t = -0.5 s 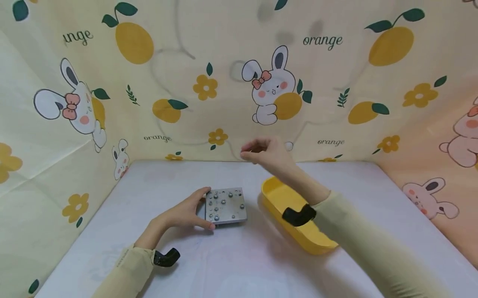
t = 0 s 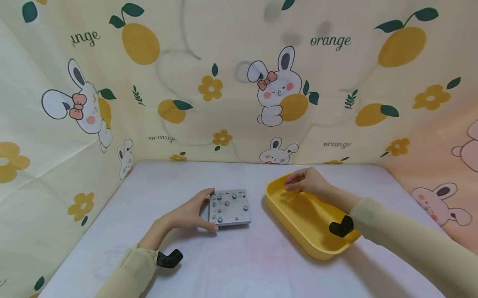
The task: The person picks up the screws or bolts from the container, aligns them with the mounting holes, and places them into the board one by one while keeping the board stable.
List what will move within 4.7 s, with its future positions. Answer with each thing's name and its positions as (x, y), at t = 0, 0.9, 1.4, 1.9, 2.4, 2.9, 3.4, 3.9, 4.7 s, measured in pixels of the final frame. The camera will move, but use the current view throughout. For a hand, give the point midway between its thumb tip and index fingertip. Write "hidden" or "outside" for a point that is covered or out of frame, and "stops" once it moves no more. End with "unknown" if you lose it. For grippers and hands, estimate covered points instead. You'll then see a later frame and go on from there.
small silver screw: hidden hidden (274, 196) (269, 176) (227, 185) (228, 188) (226, 192) stops
right hand: (290, 186) (278, 205) (278, 196) (274, 178) (232, 185) (232, 186) (230, 190) stops

